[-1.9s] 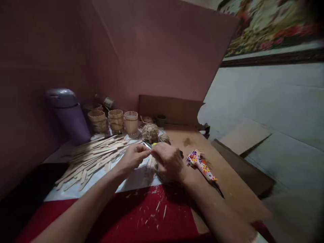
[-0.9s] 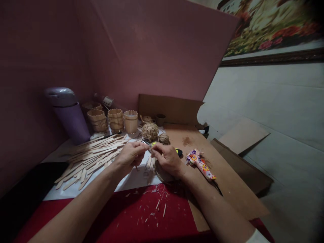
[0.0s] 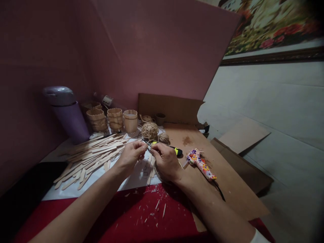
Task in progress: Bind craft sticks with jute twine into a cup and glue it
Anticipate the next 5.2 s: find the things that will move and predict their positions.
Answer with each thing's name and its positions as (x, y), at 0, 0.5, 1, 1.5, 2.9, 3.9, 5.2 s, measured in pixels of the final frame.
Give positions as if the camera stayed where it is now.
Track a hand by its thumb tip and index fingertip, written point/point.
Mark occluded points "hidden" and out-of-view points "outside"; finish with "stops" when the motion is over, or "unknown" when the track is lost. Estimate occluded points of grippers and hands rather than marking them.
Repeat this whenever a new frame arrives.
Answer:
left hand: (152, 145)/(148, 150) (154, 150)/(150, 154) (155, 151)/(151, 153) (154, 147)/(150, 152) (154, 149)/(147, 154) (154, 149)/(148, 152) (152, 148)/(147, 151)
right hand: (151, 150)/(150, 152) (154, 149)/(152, 152) (154, 148)/(152, 150) (161, 140)/(161, 145) (156, 151)/(152, 153) (152, 144)/(154, 147) (150, 150)/(153, 155)

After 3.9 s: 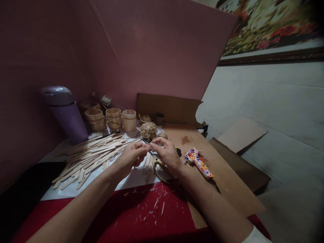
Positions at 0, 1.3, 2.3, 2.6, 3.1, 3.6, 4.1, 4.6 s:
right hand: (150, 143)/(153, 146) (148, 149)/(151, 155) (150, 151)/(149, 154) (151, 148)/(150, 150) (151, 148)/(151, 149) (157, 143)/(156, 148) (160, 139)/(155, 139) (150, 152)/(147, 156)

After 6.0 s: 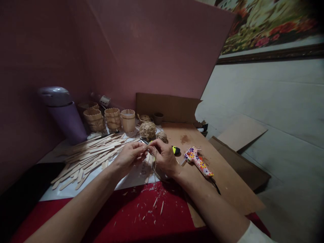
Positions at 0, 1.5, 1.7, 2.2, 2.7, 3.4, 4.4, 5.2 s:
left hand: (151, 146)/(147, 151) (151, 148)/(151, 149) (151, 147)/(150, 149) (150, 148)/(147, 150) (153, 147)/(150, 152) (152, 148)/(148, 153) (152, 157)/(146, 162) (149, 150)/(146, 152)
right hand: (150, 147)/(149, 149) (149, 148)/(151, 148) (150, 148)/(150, 150) (151, 149)/(147, 151) (153, 146)/(151, 148) (155, 143)/(153, 142) (153, 147)/(153, 149) (158, 154)/(150, 152)

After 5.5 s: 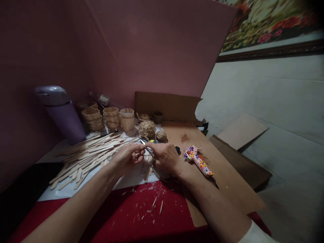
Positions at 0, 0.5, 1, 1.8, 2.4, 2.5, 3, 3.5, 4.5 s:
length of jute twine: (147, 149) (148, 149) (144, 147) (152, 154) (145, 148) (145, 148) (149, 151) stops
left hand: (146, 147)/(146, 149) (146, 146)/(143, 150) (145, 144)/(141, 148) (153, 155)/(145, 160) (148, 144)/(143, 151) (148, 144)/(143, 151) (152, 150)/(147, 155) (152, 150)/(148, 154) (149, 147)/(144, 151)
right hand: (152, 155)/(146, 148) (153, 150)/(149, 146) (147, 149)/(148, 150) (152, 142)/(150, 145) (147, 149)/(147, 151) (147, 151)/(146, 153) (149, 149)/(149, 150) (150, 146)/(149, 148) (167, 136)/(163, 135)

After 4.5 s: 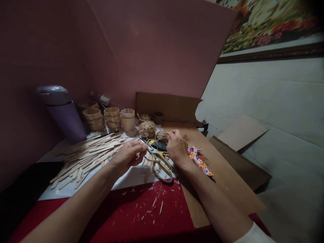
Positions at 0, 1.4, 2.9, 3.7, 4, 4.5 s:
right hand: (168, 136)/(163, 136) (153, 150)/(147, 149) (149, 152)/(146, 154) (150, 146)/(150, 150) (151, 145)/(149, 150) (155, 141)/(155, 144)

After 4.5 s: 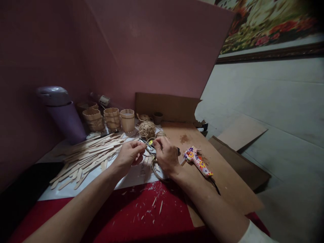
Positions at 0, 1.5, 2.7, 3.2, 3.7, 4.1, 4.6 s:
length of jute twine: (149, 146) (146, 151) (150, 151) (142, 150) (143, 151) (147, 151) (148, 151)
left hand: (150, 145)/(144, 150) (150, 146)/(145, 150) (152, 151)/(141, 156) (145, 145)/(138, 151) (145, 146)/(141, 150) (149, 149)/(145, 152) (150, 148)/(146, 151)
right hand: (155, 141)/(154, 144) (150, 149)/(146, 151) (152, 141)/(153, 145) (147, 148)/(147, 150) (147, 154)/(144, 154) (151, 148)/(148, 149) (149, 146)/(149, 149)

